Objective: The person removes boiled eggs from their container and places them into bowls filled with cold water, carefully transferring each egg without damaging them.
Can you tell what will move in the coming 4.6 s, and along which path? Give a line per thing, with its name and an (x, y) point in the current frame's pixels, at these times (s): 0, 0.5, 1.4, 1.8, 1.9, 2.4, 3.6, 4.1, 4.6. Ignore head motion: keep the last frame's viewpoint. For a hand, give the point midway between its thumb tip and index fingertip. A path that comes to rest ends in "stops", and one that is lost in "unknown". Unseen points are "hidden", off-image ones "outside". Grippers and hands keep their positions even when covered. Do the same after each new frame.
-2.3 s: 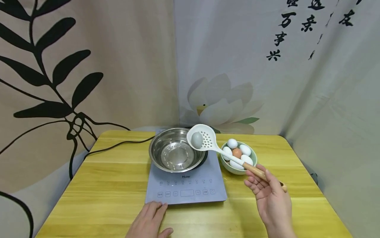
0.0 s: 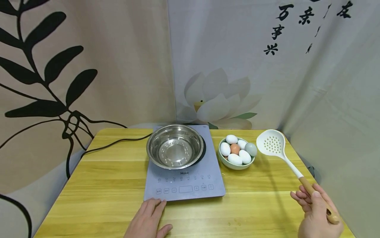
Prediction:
white slotted spoon with wooden handle: (292, 166) (292, 165) (285, 162) (279, 160) (276, 159) (281, 144) (271, 159) (271, 164) hidden
left hand: (165, 213) (165, 213) (165, 213) (165, 213) (165, 213) (165, 213) (163, 213) (155, 212) unknown
right hand: (311, 185) (313, 185) (306, 183) (291, 182) (287, 182) (293, 158) (290, 170) (290, 185) unknown

